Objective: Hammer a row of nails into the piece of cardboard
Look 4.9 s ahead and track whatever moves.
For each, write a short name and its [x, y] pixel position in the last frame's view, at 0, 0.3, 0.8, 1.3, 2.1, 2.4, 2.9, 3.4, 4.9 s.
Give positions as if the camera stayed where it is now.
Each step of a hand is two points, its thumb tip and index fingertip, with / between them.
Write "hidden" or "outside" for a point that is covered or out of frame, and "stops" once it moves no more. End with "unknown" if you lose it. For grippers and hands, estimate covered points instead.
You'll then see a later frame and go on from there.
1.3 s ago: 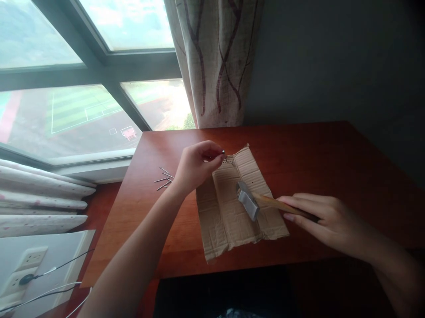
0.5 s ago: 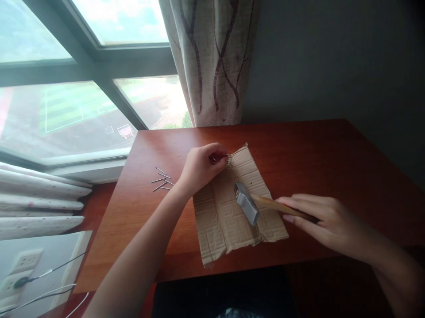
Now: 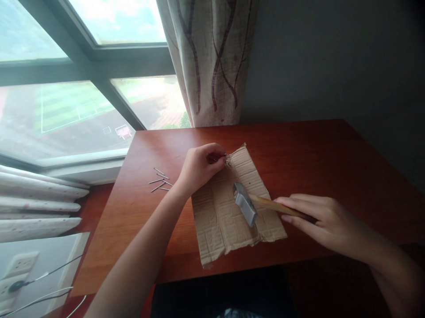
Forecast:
wooden-handled hammer: [269, 204] [269, 204] [269, 205] [273, 176] [262, 150] [259, 152] [262, 148] [262, 148] [265, 156]
left hand: [224, 160]/[225, 160] [224, 159]/[224, 160] [224, 162]/[227, 161] [224, 161]/[227, 162] [225, 161]/[228, 162] [224, 161]/[227, 163] [224, 161]/[228, 162] [224, 161]/[227, 162] [228, 198]/[232, 192]
right hand: [286, 216]/[270, 206] [287, 216]/[272, 207] [286, 216]/[271, 207] [287, 192]/[274, 185] [272, 167]/[274, 174] [269, 168]/[270, 175] [272, 165]/[266, 165] [272, 165]/[266, 167] [275, 172]/[273, 175]

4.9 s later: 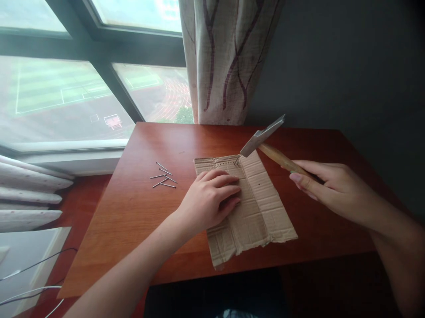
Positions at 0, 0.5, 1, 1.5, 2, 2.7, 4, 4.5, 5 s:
wooden-handled hammer: [279, 158] [277, 157] [274, 158] [275, 159] [270, 162] [270, 163] [274, 167] [282, 191] [282, 195]
left hand: [238, 198]/[242, 192] [239, 199]/[241, 193] [238, 199]/[241, 193] [238, 198]/[242, 192] [238, 198]/[242, 192] [238, 198]/[241, 193] [239, 197]/[241, 190] [161, 184]/[164, 183] [165, 187]/[170, 190]
right hand: [290, 175]/[284, 177] [288, 173]/[278, 170] [284, 173]/[274, 170] [284, 174]/[273, 169] [280, 176]/[269, 173] [278, 177]/[267, 172] [282, 182]/[272, 176] [294, 207]/[282, 197] [294, 213]/[282, 200]

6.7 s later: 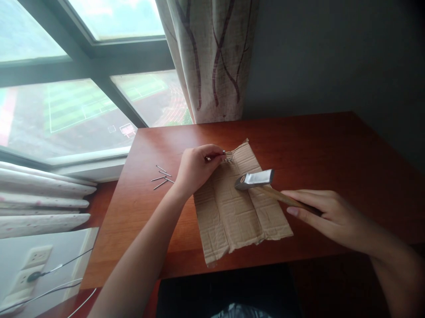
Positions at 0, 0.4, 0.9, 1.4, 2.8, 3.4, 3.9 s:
wooden-handled hammer: [274, 194] [274, 194] [275, 194] [268, 156] [260, 148] [269, 151] [270, 153]
left hand: [222, 157]/[223, 158] [223, 158]/[224, 158] [222, 159]/[224, 160] [223, 159]/[225, 160] [223, 159]/[226, 160] [222, 161]/[224, 154] [224, 195]/[229, 188]
right hand: [288, 209]/[273, 198] [288, 209]/[273, 198] [289, 208]/[273, 197] [279, 172]/[268, 165] [269, 164]/[260, 163] [280, 167]/[269, 161] [280, 171]/[270, 164]

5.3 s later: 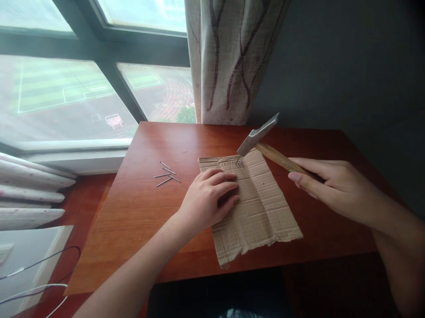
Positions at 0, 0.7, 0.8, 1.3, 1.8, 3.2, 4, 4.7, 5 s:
wooden-handled hammer: [277, 157] [274, 158] [277, 157] [274, 158] [272, 159] [271, 163] [268, 164] [265, 168] [273, 162]
right hand: [289, 173]/[275, 166] [287, 173]/[273, 167] [288, 173]/[273, 166] [285, 172]/[271, 165] [283, 172]/[270, 165] [280, 176]/[264, 168] [279, 179]/[264, 170] [275, 180]/[261, 172] [283, 176]/[269, 169]

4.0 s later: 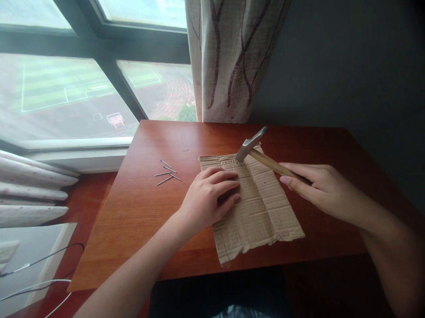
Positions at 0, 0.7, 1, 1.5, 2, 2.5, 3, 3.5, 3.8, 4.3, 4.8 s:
wooden-handled hammer: [269, 163] [266, 166] [275, 160] [278, 185] [289, 193] [289, 196] stops
steel nail: [165, 180] [165, 180] [165, 180] [165, 180] [166, 178] [166, 176] [221, 158] [239, 155] stops
left hand: [238, 194]/[242, 187] [238, 195]/[242, 187] [238, 195]/[242, 187] [230, 188]/[238, 185] [166, 180]/[164, 179] [164, 182]/[163, 189] [221, 163]/[215, 160] [234, 157]/[235, 157] stops
right hand: [281, 177]/[265, 169] [277, 179]/[262, 170] [284, 174]/[270, 167] [289, 203]/[273, 191] [302, 213]/[285, 200] [303, 214]/[287, 202] [300, 214]/[283, 198] stops

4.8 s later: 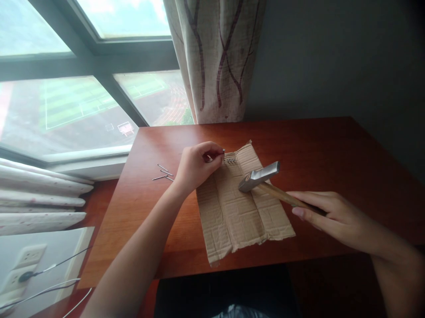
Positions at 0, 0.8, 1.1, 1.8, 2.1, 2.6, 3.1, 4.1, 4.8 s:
wooden-handled hammer: [278, 194] [278, 195] [278, 194] [278, 194] [278, 194] [272, 156] [263, 148] stops
right hand: [292, 211]/[274, 196] [292, 212]/[274, 196] [293, 212]/[274, 196] [292, 212]/[275, 196] [292, 212]/[275, 196] [284, 172]/[270, 165] [274, 164]/[266, 165] [270, 165]/[262, 167] [270, 165]/[261, 166]

